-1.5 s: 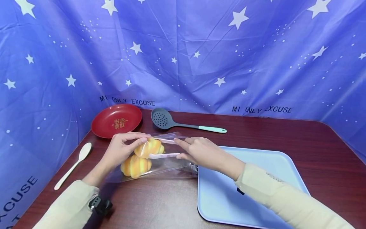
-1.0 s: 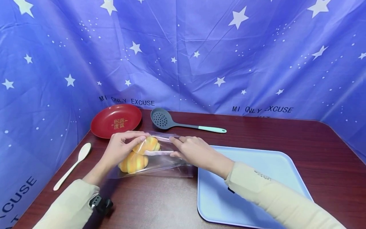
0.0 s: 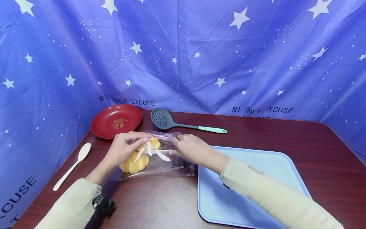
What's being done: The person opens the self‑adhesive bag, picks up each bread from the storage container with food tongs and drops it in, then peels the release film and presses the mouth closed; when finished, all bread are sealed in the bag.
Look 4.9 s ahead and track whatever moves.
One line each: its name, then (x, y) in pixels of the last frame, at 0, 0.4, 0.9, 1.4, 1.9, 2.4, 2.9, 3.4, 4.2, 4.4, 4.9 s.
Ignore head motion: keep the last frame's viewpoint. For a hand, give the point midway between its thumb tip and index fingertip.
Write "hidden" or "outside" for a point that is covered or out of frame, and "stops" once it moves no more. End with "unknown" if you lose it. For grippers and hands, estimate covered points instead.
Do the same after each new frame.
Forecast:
pink-tipped food tongs: (170, 145) (171, 146) (190, 149) (227, 151) (273, 156) (313, 162) (343, 168) (344, 175) (336, 183) stops
right hand: (171, 146) (172, 146) (190, 148) (221, 149) (265, 153) (305, 156) (336, 163) (340, 169) (333, 184) (331, 185) (328, 183)

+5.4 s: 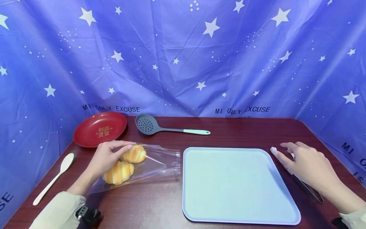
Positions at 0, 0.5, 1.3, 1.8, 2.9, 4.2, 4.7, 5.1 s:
clear self-adhesive bag: (138, 166) (138, 166) (138, 166) (137, 167) (137, 167) (145, 167) (146, 167) (145, 162)
left hand: (135, 147) (135, 147) (136, 147) (136, 147) (136, 150) (170, 150) (168, 152) (160, 140)
right hand: (282, 150) (245, 146) (192, 158) (173, 167) (162, 178) (163, 190) (164, 187) (168, 180)

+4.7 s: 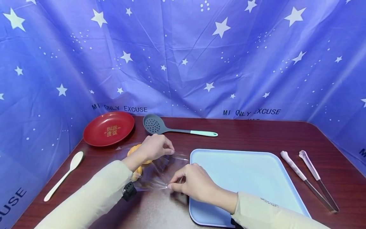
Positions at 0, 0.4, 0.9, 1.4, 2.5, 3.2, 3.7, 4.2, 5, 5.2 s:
clear self-adhesive bag: (153, 167) (152, 163) (154, 159) (159, 151) (158, 135) (161, 145) (155, 136) (156, 147) stops
yellow striped bread roll: (140, 153) (143, 155) (147, 152) (145, 154) (146, 153) (145, 161) (141, 152) (141, 166) (144, 163) (144, 163)
yellow striped bread roll: (136, 173) (132, 173) (139, 176) (152, 178) (161, 158) (161, 166) (157, 159) (158, 175) (162, 167) (161, 167)
left hand: (176, 153) (167, 141) (158, 130) (146, 115) (123, 115) (124, 120) (115, 110) (116, 118) (125, 117) (128, 116)
right hand: (171, 189) (175, 182) (189, 165) (197, 146) (195, 112) (199, 116) (196, 125) (193, 131) (189, 113) (171, 117)

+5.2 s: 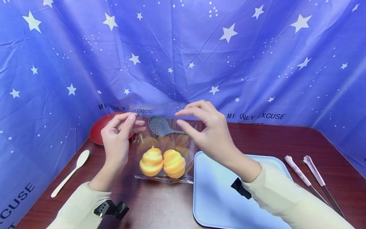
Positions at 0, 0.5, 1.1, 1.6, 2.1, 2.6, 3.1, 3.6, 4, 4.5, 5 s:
clear self-adhesive bag: (164, 145) (165, 146) (163, 147) (163, 146) (163, 147) (163, 147) (163, 147) (163, 144) (161, 142) (160, 137) (166, 134)
yellow striped bread roll: (151, 162) (152, 163) (150, 164) (150, 165) (149, 166) (149, 167) (148, 168) (148, 165) (146, 162) (146, 159) (153, 154)
yellow striped bread roll: (174, 164) (175, 164) (173, 164) (172, 165) (172, 164) (172, 165) (171, 164) (170, 164) (169, 162) (168, 157) (173, 151)
thin clear release film strip: hidden hidden hidden hidden hidden hidden (166, 109) (187, 97) (204, 95) (229, 91) (236, 94)
left hand: (138, 116) (147, 116) (149, 119) (151, 120) (154, 121) (154, 121) (148, 119) (132, 113) (128, 112) (123, 111) (131, 109)
right hand: (180, 118) (151, 115) (147, 116) (150, 117) (157, 115) (159, 113) (176, 98) (206, 83) (234, 79) (276, 71) (286, 78)

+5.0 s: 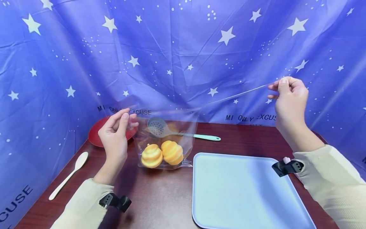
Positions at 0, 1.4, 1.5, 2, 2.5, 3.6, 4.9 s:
thin clear release film strip: (234, 96) hidden hidden hidden (178, 179) (182, 196) (183, 201)
right hand: (283, 80) (223, 121) (212, 128) (172, 170) (167, 218) outside outside

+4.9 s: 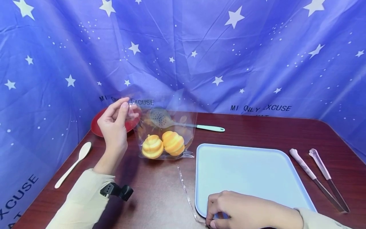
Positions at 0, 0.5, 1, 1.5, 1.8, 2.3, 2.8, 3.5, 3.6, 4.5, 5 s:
clear self-adhesive bag: (166, 126) (166, 126) (165, 126) (164, 126) (166, 126) (164, 131) (166, 136) (166, 139) stops
yellow striped bread roll: (152, 146) (152, 147) (152, 148) (152, 148) (152, 147) (151, 153) stops
yellow striped bread roll: (173, 143) (173, 143) (172, 144) (172, 145) (173, 144) (174, 150) stops
left hand: (129, 99) (128, 100) (129, 101) (133, 101) (131, 103) (127, 105) (130, 107) (130, 110) (129, 112) (131, 116) (131, 110)
right hand: (212, 227) (207, 160) (201, 100) (192, 109) (195, 108) (198, 111) (200, 115) (203, 117) (204, 119) (207, 118) (203, 118)

